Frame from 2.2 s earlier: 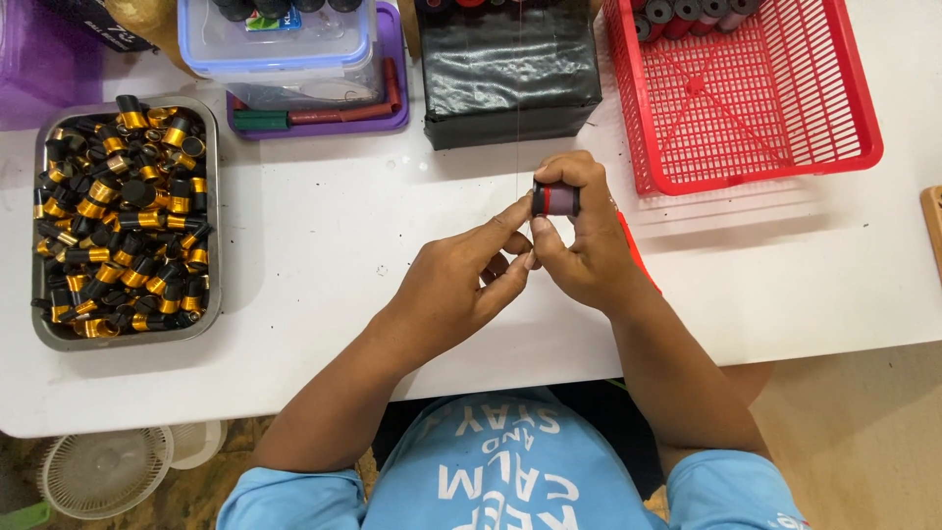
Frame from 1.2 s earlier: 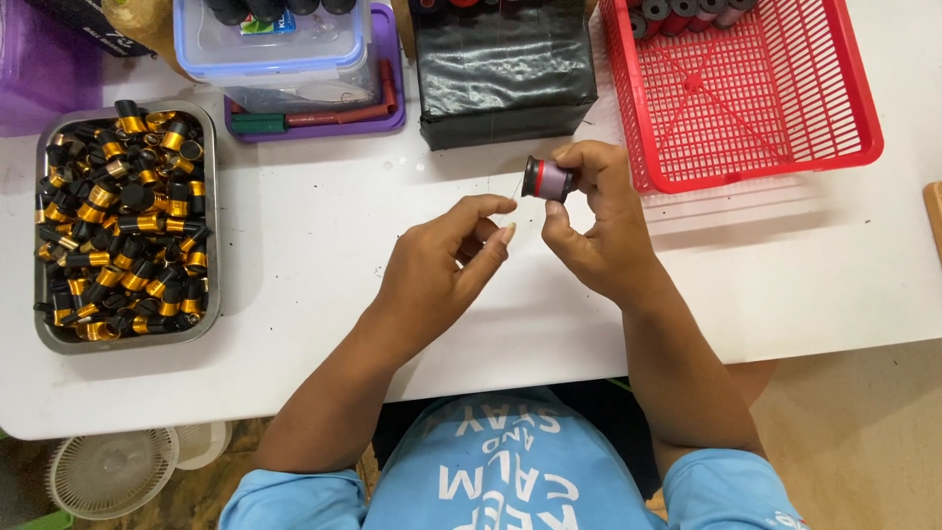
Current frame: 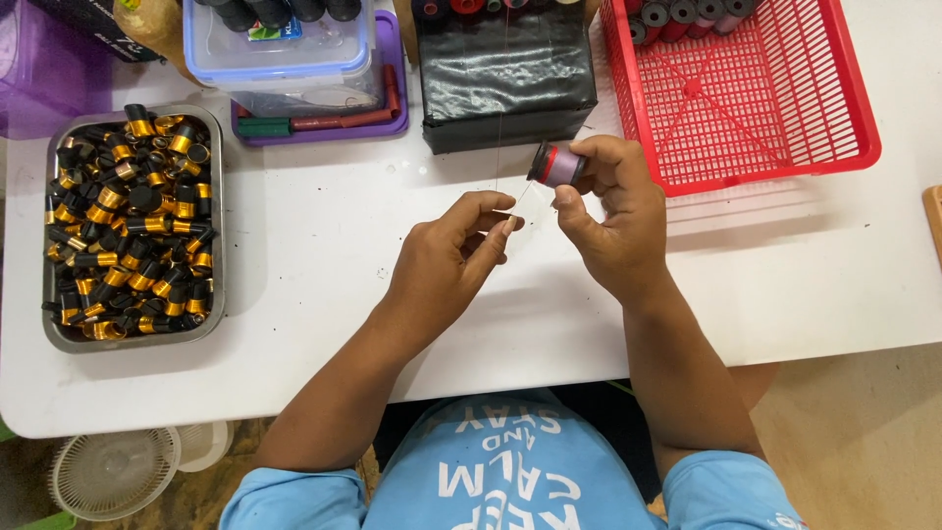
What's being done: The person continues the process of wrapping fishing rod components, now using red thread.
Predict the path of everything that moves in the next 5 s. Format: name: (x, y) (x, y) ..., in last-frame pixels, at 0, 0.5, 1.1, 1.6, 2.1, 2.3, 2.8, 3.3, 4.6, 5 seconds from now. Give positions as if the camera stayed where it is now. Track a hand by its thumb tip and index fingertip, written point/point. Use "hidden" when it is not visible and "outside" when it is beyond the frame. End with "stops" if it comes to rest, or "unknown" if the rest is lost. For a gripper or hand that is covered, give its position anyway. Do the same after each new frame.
black spool-shaped rod component wrapped in lilac and red thread: (556, 165) (541, 193) (508, 227) (525, 194) (523, 197) (523, 197) (527, 191) (546, 172) (500, 286) (518, 205)
left hand: (508, 225)/(513, 207) (496, 221)/(504, 189) (447, 189)/(448, 184) (472, 225)/(475, 221) (475, 227)/(478, 224) (476, 226)/(480, 225) (475, 225)/(480, 224) (491, 227)/(486, 227) (426, 183)/(423, 153) (448, 217)/(451, 218)
right hand: (563, 188)/(578, 147) (554, 213)/(553, 176) (517, 247)/(509, 209) (522, 218)/(535, 181) (520, 218)/(532, 182) (519, 219)/(531, 182) (528, 216)/(540, 179) (548, 198)/(566, 158) (515, 297)/(501, 266) (521, 230)/(530, 192)

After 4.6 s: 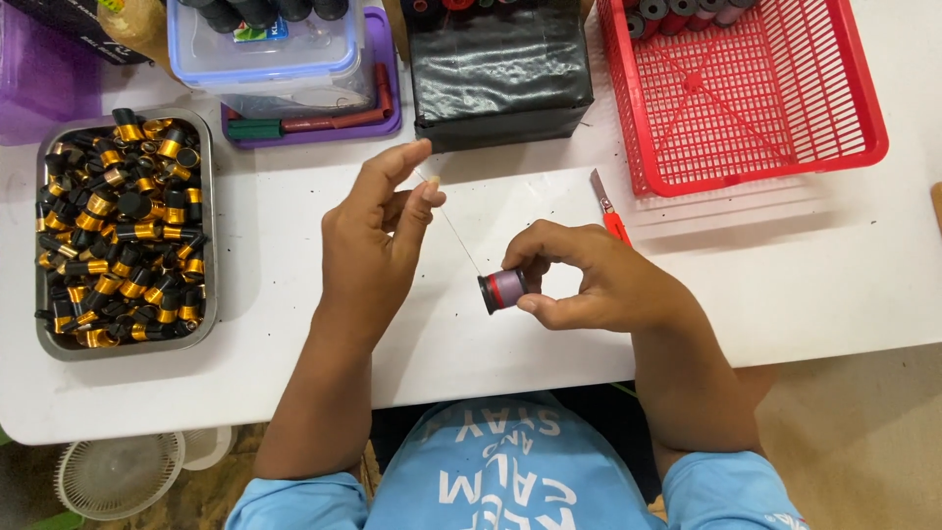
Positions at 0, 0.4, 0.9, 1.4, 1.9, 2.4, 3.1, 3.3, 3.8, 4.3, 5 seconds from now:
black spool-shaped rod component wrapped in lilac and red thread: (502, 290) (520, 206) (552, 174) (562, 171) (552, 188) (530, 250) (513, 209) (535, 186) (557, 168) (567, 160) (545, 201)
left hand: (424, 185)/(421, 154) (448, 220)/(451, 221) (473, 240)/(473, 241) (486, 237)/(484, 236) (486, 235)/(491, 225) (475, 227)/(486, 195) (431, 227)/(437, 225) (455, 244)/(456, 245) (465, 238)/(468, 238) (479, 234)/(479, 231) (473, 228)/(480, 219)
right hand: (517, 301)/(503, 269) (523, 232)/(532, 193) (553, 198)/(573, 161) (570, 193)/(586, 159) (569, 205)/(574, 173) (553, 263)/(542, 226) (519, 237)/(526, 197) (532, 212)/(552, 174) (561, 193)/(584, 159) (574, 181)/(593, 150) (565, 211)/(558, 185)

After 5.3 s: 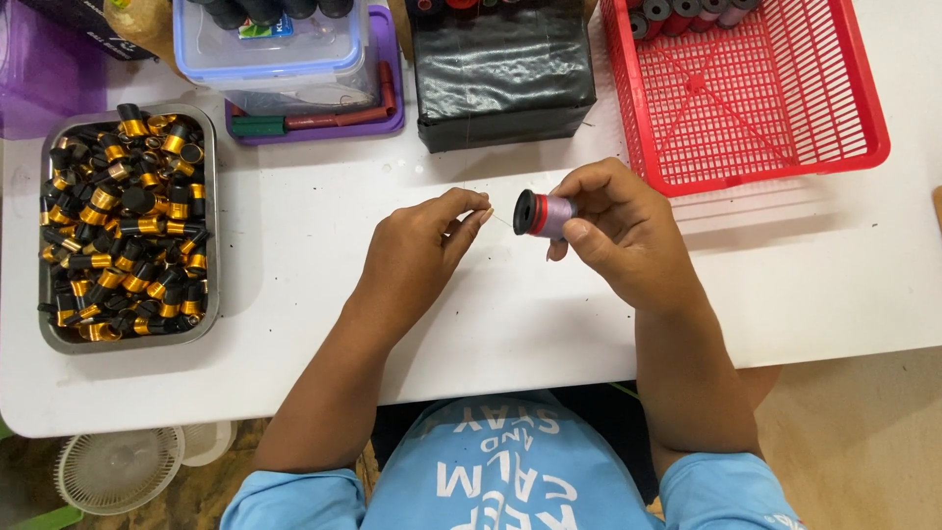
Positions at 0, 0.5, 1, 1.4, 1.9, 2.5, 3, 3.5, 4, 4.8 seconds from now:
black spool-shaped rod component wrapped in lilac and red thread: (545, 215) (508, 295) (537, 189) (549, 173) (557, 166) stops
left hand: (476, 219)/(483, 211) (454, 188)/(443, 154) (466, 235)/(469, 237) (476, 242)/(478, 242) (492, 249)/(488, 245) (494, 245)/(490, 234) stops
right hand: (566, 225)/(556, 197) (524, 308)/(508, 278) (541, 218)/(551, 178) (552, 197)/(569, 161) (568, 191)/(579, 156) (573, 189)/(585, 156) (564, 196)/(581, 153) (562, 198)/(588, 140) (562, 197)/(581, 146) (565, 196)/(577, 152)

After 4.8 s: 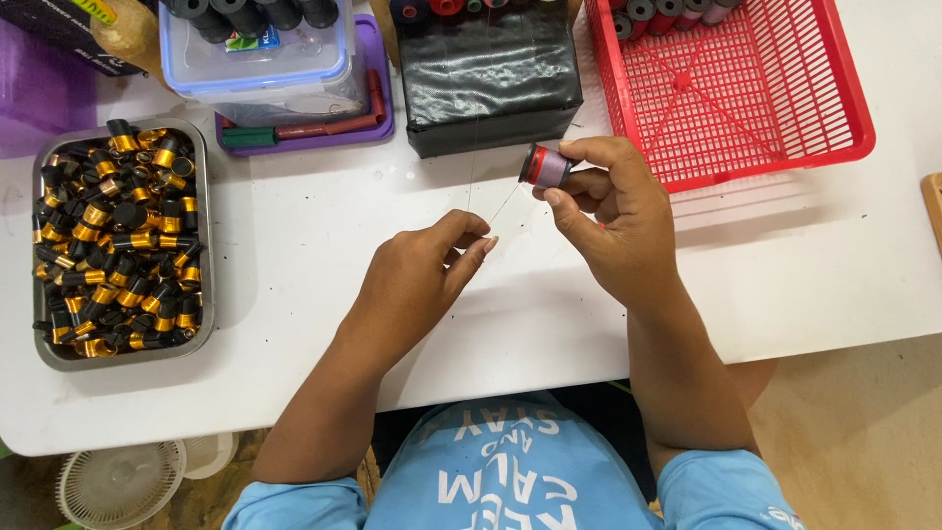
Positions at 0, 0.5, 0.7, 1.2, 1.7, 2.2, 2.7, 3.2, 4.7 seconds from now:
black spool-shaped rod component wrapped in lilac and red thread: (546, 166) (545, 176) (534, 194) (500, 296) (505, 221) (507, 219) (506, 222) (506, 222) (529, 218)
left hand: (485, 245)/(483, 233) (477, 240)/(481, 224) (474, 238)/(481, 217) (452, 220)/(459, 183) (439, 218)/(444, 211) (448, 217)/(451, 219) (448, 217)/(455, 219) (448, 217)/(455, 219) (476, 225)/(483, 216)
right hand: (552, 194)/(563, 150) (557, 200)/(567, 156) (548, 217)/(553, 174) (523, 305)/(503, 269) (513, 246)/(509, 209) (511, 244)/(509, 209) (513, 244)/(509, 207) (510, 244)/(506, 208) (548, 227)/(538, 196)

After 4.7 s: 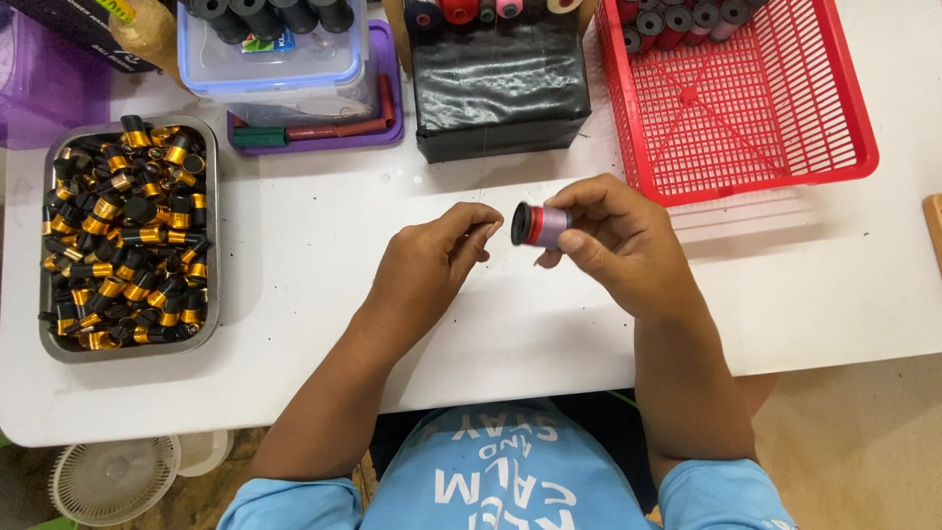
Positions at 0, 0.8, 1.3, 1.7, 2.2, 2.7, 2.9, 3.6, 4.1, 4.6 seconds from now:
black spool-shaped rod component wrapped in lilac and red thread: (540, 225) (543, 195) (565, 173) (569, 168) (558, 182) (542, 215) (528, 259) (535, 196) (549, 189) (536, 235)
left hand: (487, 231)/(494, 222) (473, 248)/(477, 251) (484, 241)/(486, 242) (495, 246)/(494, 243) (496, 247)/(498, 212) (484, 240)/(493, 197) (476, 235)/(485, 192) (477, 247)/(477, 248) (489, 243)/(491, 240) (483, 232)/(489, 202)
right hand: (560, 235)/(550, 205) (540, 222)/(550, 184) (566, 194)/(582, 162) (575, 188)/(585, 160) (567, 208)/(577, 167) (563, 231)/(557, 197) (547, 269)/(536, 233) (537, 224)/(546, 184) (562, 211)/(574, 175) (555, 252)/(549, 217)

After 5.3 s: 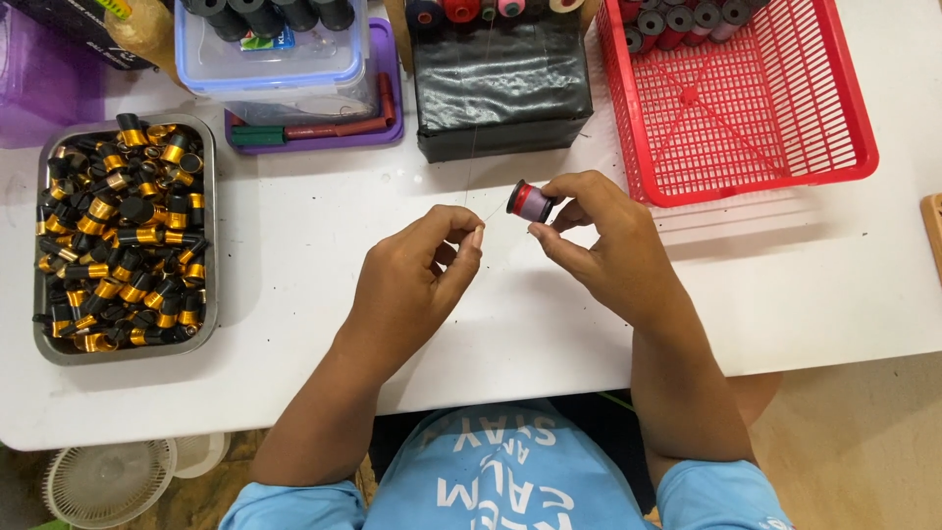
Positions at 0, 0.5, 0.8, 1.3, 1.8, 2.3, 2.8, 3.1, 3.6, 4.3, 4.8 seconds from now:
black spool-shaped rod component wrapped in lilac and red thread: (530, 202) (549, 187) (542, 191) (548, 204) (560, 215) (561, 211) (560, 210) (552, 199) (552, 207) stops
left hand: (479, 238)/(479, 237) (498, 250)/(502, 209) (510, 256)/(516, 196) (521, 271)/(530, 202) (527, 286)/(544, 215) (529, 289)/(544, 216) (532, 290)/(544, 214) (523, 278)/(538, 202) stops
right hand: (533, 230)/(542, 192) (561, 206)/(569, 172) (553, 202)/(553, 166) (556, 208)/(539, 184) (548, 228)/(548, 193) (556, 223)/(557, 197) (554, 225)/(551, 201) (571, 205)/(547, 164) (544, 215)/(543, 177) (577, 209)/(545, 176) (545, 218)/(545, 184)

